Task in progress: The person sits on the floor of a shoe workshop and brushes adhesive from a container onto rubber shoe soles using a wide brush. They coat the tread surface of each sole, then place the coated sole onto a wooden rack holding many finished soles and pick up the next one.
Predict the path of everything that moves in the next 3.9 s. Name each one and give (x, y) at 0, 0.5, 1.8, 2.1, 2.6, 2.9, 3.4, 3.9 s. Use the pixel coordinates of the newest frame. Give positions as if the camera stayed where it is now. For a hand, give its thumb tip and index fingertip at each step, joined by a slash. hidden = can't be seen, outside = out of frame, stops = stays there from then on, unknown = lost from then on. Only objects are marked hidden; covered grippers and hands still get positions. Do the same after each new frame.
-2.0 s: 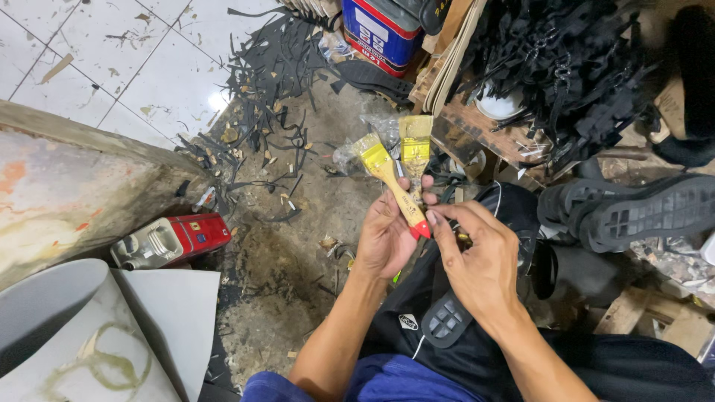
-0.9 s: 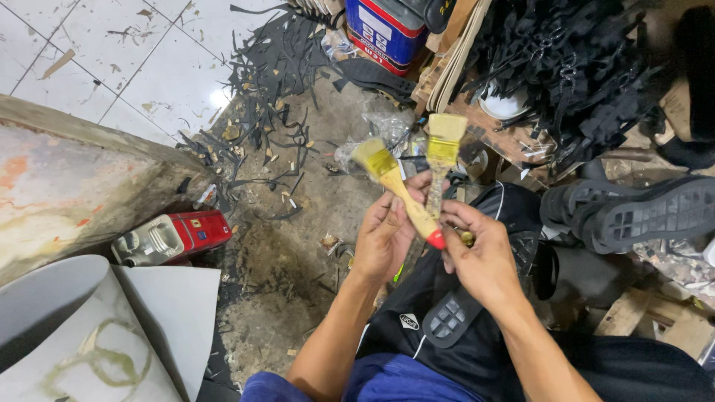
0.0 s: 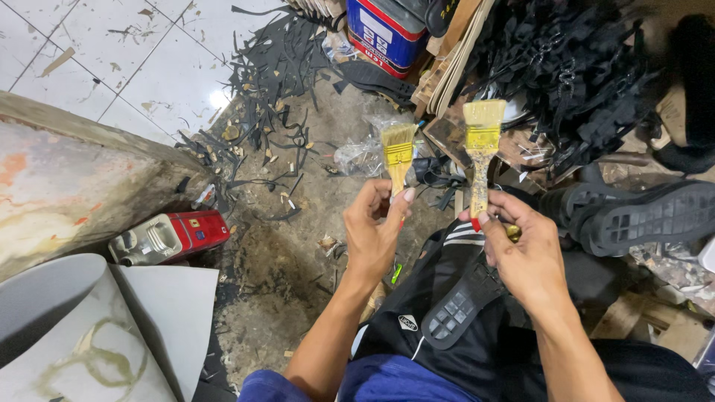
worn glue-crusted brush with red tip: (481, 160) (498, 165) (563, 161) (573, 155) (607, 158) (602, 138) (605, 117) (627, 115)
small dark brush with yellow handle tip: (512, 231) (532, 235) (598, 237) (609, 231) (642, 236) (639, 209) (641, 185) (670, 177)
left hand: (410, 193)/(404, 192) (394, 184)/(391, 180) (465, 83)/(488, 72) (516, 62)/(541, 58) (524, 63)/(542, 62) (517, 77)/(532, 79) (524, 70)/(533, 60) (539, 52)/(560, 51)
right hand: (481, 216)/(469, 198) (498, 220)/(487, 207) (556, 214)/(549, 196) (568, 211)/(561, 189) (598, 210)/(590, 190) (597, 190)/(589, 172) (599, 168)/(591, 153) (622, 163)/(615, 153)

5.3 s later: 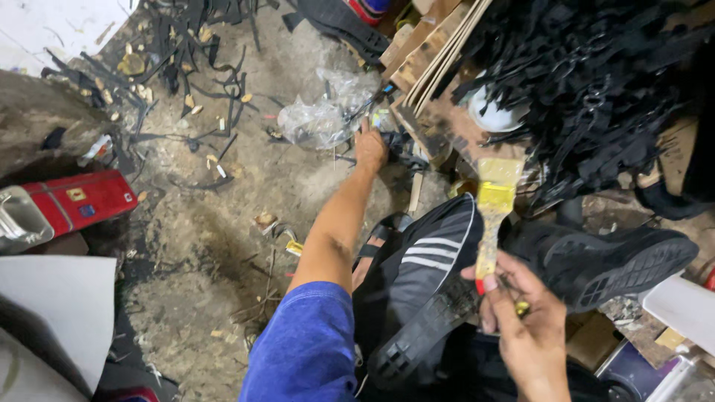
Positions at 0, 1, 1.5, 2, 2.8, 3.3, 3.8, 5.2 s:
worn glue-crusted brush with red tip: (493, 218) (517, 207) (550, 209) (552, 214) (575, 216) (641, 284) outside outside
small dark brush with yellow handle tip: (522, 308) (525, 286) (559, 270) (553, 278) (559, 274) (599, 310) (686, 362) outside
blue and black pen: (377, 98) (358, 105) (422, 118) hidden hidden hidden hidden hidden
left hand: (386, 139)/(378, 127) (368, 124)/(361, 114) (436, 117)/(437, 103) (462, 69)/(467, 44) (459, 259)/(462, 247) (490, 303)/(496, 280) (527, 355)/(529, 318) outside
right hand: (489, 280)/(486, 253) (517, 266)/(509, 241) (545, 263)/(536, 241) (546, 271)/(538, 247) (570, 280)/(560, 254) (633, 341)/(627, 309) outside outside

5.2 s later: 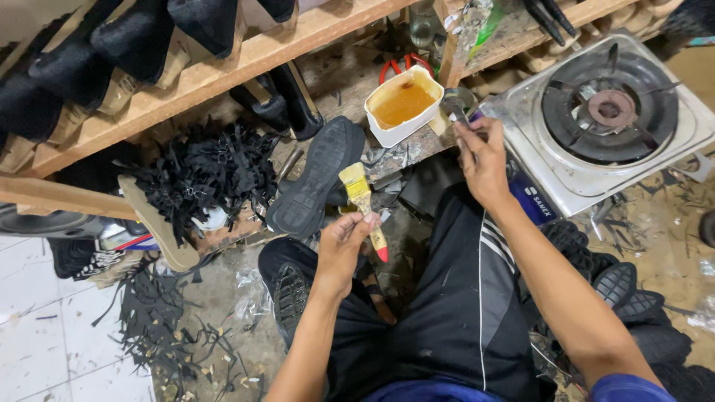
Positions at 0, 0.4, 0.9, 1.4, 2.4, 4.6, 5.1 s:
worn glue-crusted brush with red tip: (364, 207) (392, 182) (451, 128) (556, 1) (517, 8) (480, 38) (512, 1)
left hand: (369, 219)/(376, 220) (399, 191)/(408, 193) (450, 145)/(462, 139) (275, 265)/(276, 252) unknown
right hand: (460, 144)/(456, 127) (462, 148)/(463, 118) (463, 145)/(469, 127) (571, 11)/outside outside (479, 57)/(482, 43) (498, 31)/(500, 20)

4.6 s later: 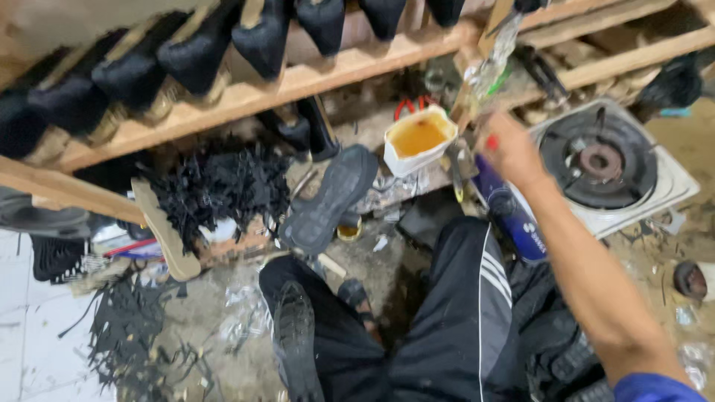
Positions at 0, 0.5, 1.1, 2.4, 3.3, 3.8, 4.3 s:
worn glue-crusted brush with red tip: (483, 128) (515, 107) (507, 120) (502, 131) (531, 131) (546, 113) (521, 135)
right hand: (480, 144)/(485, 134) (501, 128)/(504, 121) (516, 119)/(517, 115) (520, 117)/(518, 119) (576, 141)/(555, 136) (554, 122)/(557, 111) (532, 134)/(524, 133)

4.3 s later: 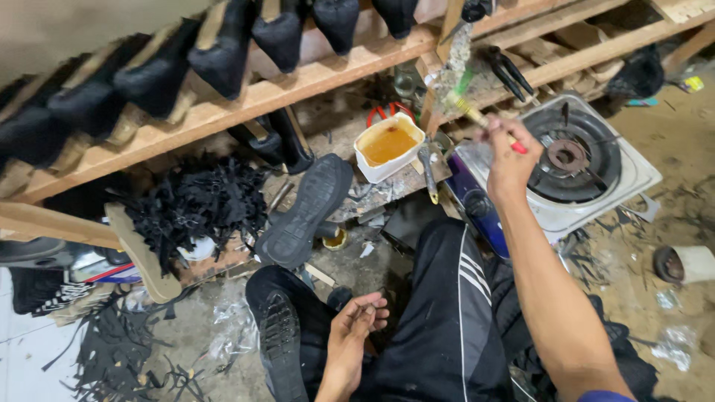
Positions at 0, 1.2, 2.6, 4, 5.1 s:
worn glue-crusted brush with red tip: (483, 119) (488, 101) (474, 150) (453, 160) (369, 262)
black rubber shoe sole: (281, 349) (281, 349) (281, 349) (281, 349) (237, 360)
left hand: (371, 306)/(381, 297) (368, 311)/(379, 302) (334, 322)/(344, 308) (250, 373)/(236, 354) (227, 381)/(230, 358)
right hand: (492, 117)/(486, 118) (478, 125)/(480, 121) (495, 154)/(487, 149) (472, 169)/(470, 171) (359, 250)/(355, 249)

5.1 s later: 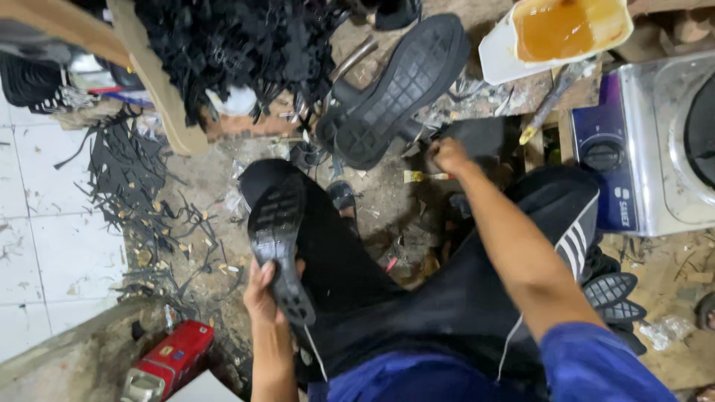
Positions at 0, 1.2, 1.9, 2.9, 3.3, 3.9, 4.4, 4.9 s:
worn glue-crusted brush with red tip: (430, 175) (415, 189) outside (510, 336) (486, 340) (478, 337) (486, 340) (483, 346)
black rubber shoe sole: (279, 246) (271, 248) (425, 296) (556, 268) (583, 259) (571, 263) (575, 267) (578, 270)
left hand: (269, 266)/(271, 241) (259, 270)/(260, 238) (391, 284)/(437, 279) (536, 261)/(554, 251) (559, 251)/(574, 244) (551, 252)/(569, 244) (560, 256)/(576, 250) (559, 259)/(578, 253)
right hand: (424, 158)/(420, 155) (432, 199)/(428, 188) outside (506, 321)/(505, 319) (471, 338)/(471, 332) (467, 328)/(469, 332) (477, 331)/(478, 333) (474, 339)/(474, 330)

